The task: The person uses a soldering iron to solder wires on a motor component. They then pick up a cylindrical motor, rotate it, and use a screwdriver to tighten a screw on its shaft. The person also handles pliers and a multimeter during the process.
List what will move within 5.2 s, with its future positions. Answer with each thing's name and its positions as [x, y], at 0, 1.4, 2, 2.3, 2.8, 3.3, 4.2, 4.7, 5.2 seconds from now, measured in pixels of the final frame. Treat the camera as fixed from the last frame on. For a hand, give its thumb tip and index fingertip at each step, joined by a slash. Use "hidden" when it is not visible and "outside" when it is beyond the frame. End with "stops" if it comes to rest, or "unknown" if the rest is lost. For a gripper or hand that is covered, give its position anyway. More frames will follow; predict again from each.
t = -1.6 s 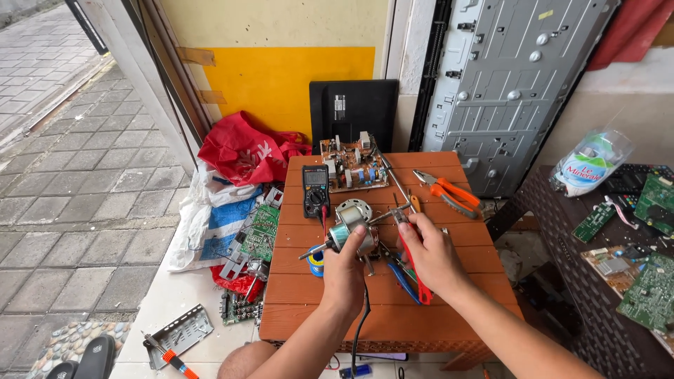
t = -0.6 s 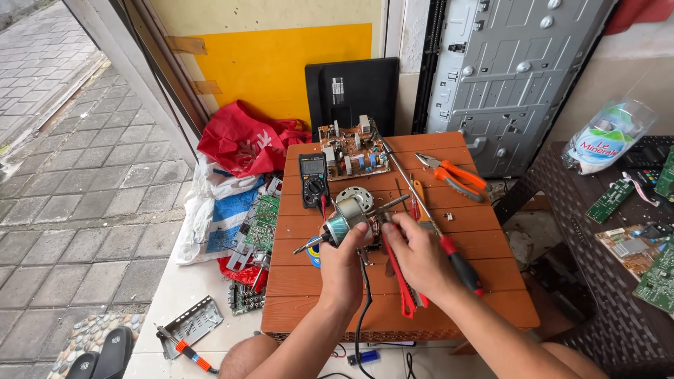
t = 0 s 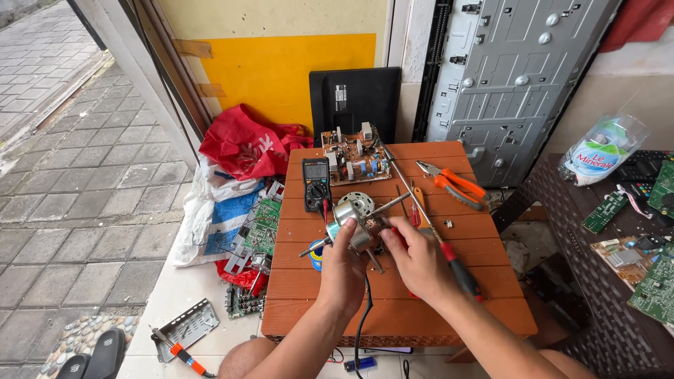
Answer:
silver motor housing with rotor and shaft: [352, 225] [350, 222] [351, 221] [353, 221] [368, 226] [381, 222] [391, 257] [380, 243] [379, 240]
red utility knife: [390, 234] [408, 269] [406, 271] [405, 272] [436, 251] [447, 242] [449, 238] [421, 220] hidden
left hand: [354, 218]/[353, 226] [376, 232]/[358, 222] [379, 228]/[358, 214] [382, 229]/[361, 213] [377, 230]/[368, 224] [353, 218]/[376, 228] [406, 282]/[408, 259] [399, 262]/[378, 251] [391, 262]/[372, 235]
right hand: [388, 228]/[386, 225] [400, 225]/[397, 230] [396, 227]/[392, 228] [393, 230]/[388, 231] [424, 206]/[423, 221] [444, 203]/[444, 213] [431, 214]/[431, 223] [426, 224]/[425, 223] [416, 221]/[420, 218]

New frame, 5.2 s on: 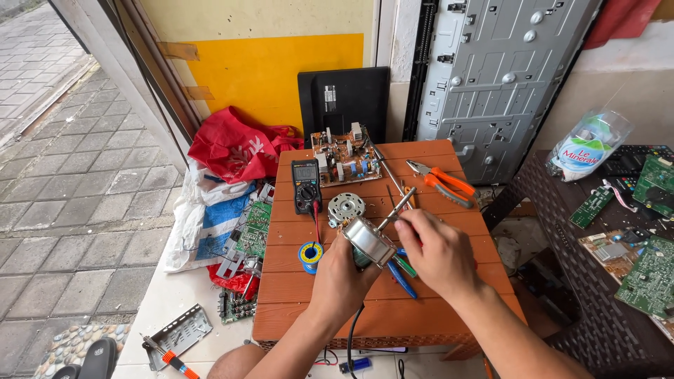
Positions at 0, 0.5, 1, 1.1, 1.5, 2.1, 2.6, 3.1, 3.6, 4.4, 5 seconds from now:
red utility knife: hidden hidden hidden hidden hidden hidden [394, 229] [397, 230] [442, 223] [419, 228] [411, 232]
left hand: [381, 263]/[362, 236] [385, 260]/[363, 240] [385, 263]/[373, 255] [387, 261]/[375, 253] [383, 264]/[372, 253] [387, 263]/[371, 249] [394, 255]/[378, 252] [389, 266]/[378, 264] [371, 247]/[375, 245] [385, 252]/[371, 243] [389, 263]/[378, 261]
right hand: [404, 220]/[409, 218] [397, 229]/[400, 228] [397, 232]/[397, 228] [398, 231]/[397, 228] [399, 230]/[400, 227] [396, 234]/[395, 232] [399, 226]/[396, 229] [400, 228]/[396, 231] [441, 203]/[430, 209] [409, 235]/[405, 211] [404, 234]/[397, 219]

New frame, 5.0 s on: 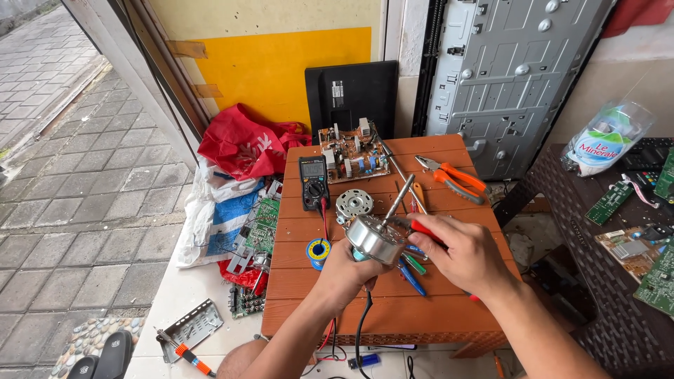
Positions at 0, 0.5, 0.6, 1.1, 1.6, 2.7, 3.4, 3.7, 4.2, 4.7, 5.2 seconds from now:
red utility knife: [421, 230] [432, 215] [421, 227] [426, 226] [433, 214] [414, 224] [406, 232] [410, 225] [415, 226] [410, 227] [407, 224]
left hand: [399, 261]/[387, 259] [391, 266]/[381, 263] [384, 272]/[377, 268] [379, 272]/[378, 271] [388, 256]/[367, 243] [388, 252]/[364, 243] [380, 253]/[355, 231] [378, 253]/[357, 224] [391, 253]/[388, 236] [387, 253]/[385, 239] [385, 257]/[375, 253]
right hand: [413, 232]/[406, 216] [421, 226]/[419, 207] [415, 235]/[415, 210] [418, 232]/[417, 210] [419, 227]/[426, 210] [403, 237]/[408, 220] [399, 239]/[405, 224] [400, 237]/[406, 221] [406, 237]/[408, 219] [403, 236]/[406, 218] [404, 230]/[401, 211]

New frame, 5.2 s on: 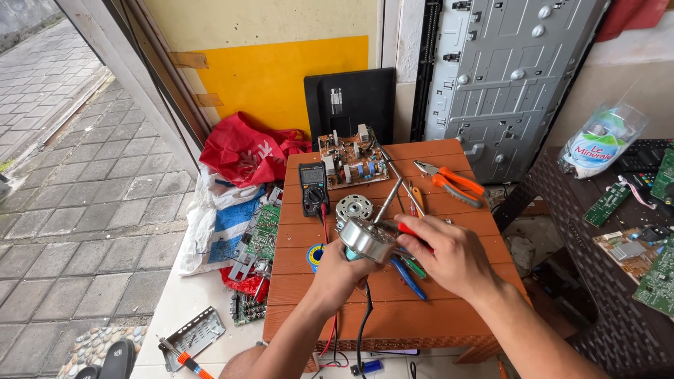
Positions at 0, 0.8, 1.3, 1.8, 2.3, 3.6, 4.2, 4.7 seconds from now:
red utility knife: [404, 228] [415, 220] [420, 212] [412, 221] [422, 211] [416, 222] [422, 212] [413, 227]
left hand: [384, 261]/[374, 257] [375, 271]/[370, 261] [381, 264]/[384, 252] [386, 257]/[366, 238] [378, 255]/[350, 240] [379, 270]/[378, 262] [374, 272]/[391, 269] [377, 273]/[382, 271]
right hand: [402, 234]/[399, 215] [409, 232]/[409, 212] [411, 229]/[414, 206] [411, 228]/[415, 208] [415, 225]/[420, 205] [414, 233]/[416, 210] [419, 223]/[422, 201] [410, 237]/[412, 216]

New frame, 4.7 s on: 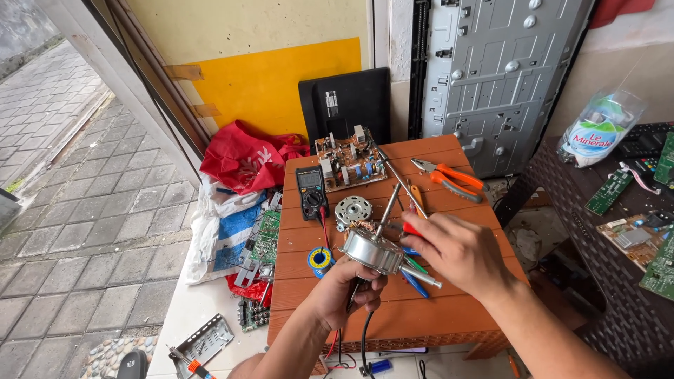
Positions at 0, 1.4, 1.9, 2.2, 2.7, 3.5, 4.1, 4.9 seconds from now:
silver motor housing with rotor and shaft: [373, 249] [371, 253] [365, 247] [359, 242] stops
red utility knife: [409, 228] [418, 227] [414, 235] [408, 235] [401, 242] [397, 236] stops
left hand: [375, 276]/[380, 273] [386, 277]/[389, 269] [384, 263]/[368, 231] [369, 261]/[348, 238] [376, 260]/[354, 230] [377, 257]/[356, 249] [379, 259]/[363, 257] [379, 264]/[372, 260]
right hand: [406, 238]/[406, 217] [410, 236]/[414, 213] [404, 244]/[405, 222] [403, 241]/[406, 222] [396, 250]/[396, 228] [393, 249]/[393, 224] stops

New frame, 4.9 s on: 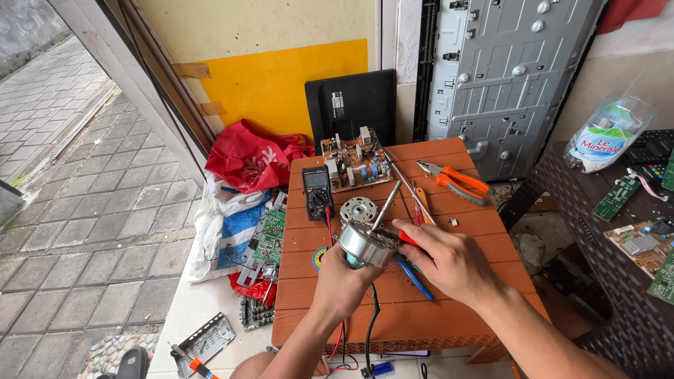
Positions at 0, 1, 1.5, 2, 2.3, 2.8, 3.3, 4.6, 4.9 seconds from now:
red utility knife: [405, 238] [413, 239] [414, 232] [424, 223] [424, 224] [417, 232] [415, 230] [409, 233] [409, 232]
left hand: [386, 263]/[380, 259] [384, 272]/[380, 264] [393, 266]/[389, 256] [394, 258]/[379, 252] [396, 260]/[380, 246] [395, 260]/[375, 247] [388, 261]/[361, 238] stops
right hand: [402, 248]/[397, 221] [410, 248]/[403, 221] [413, 240]/[411, 213] [419, 233]/[419, 208] [421, 233]/[421, 207] [415, 238]/[415, 215] [414, 238]/[416, 214] [406, 246]/[405, 221] [404, 248]/[405, 223]

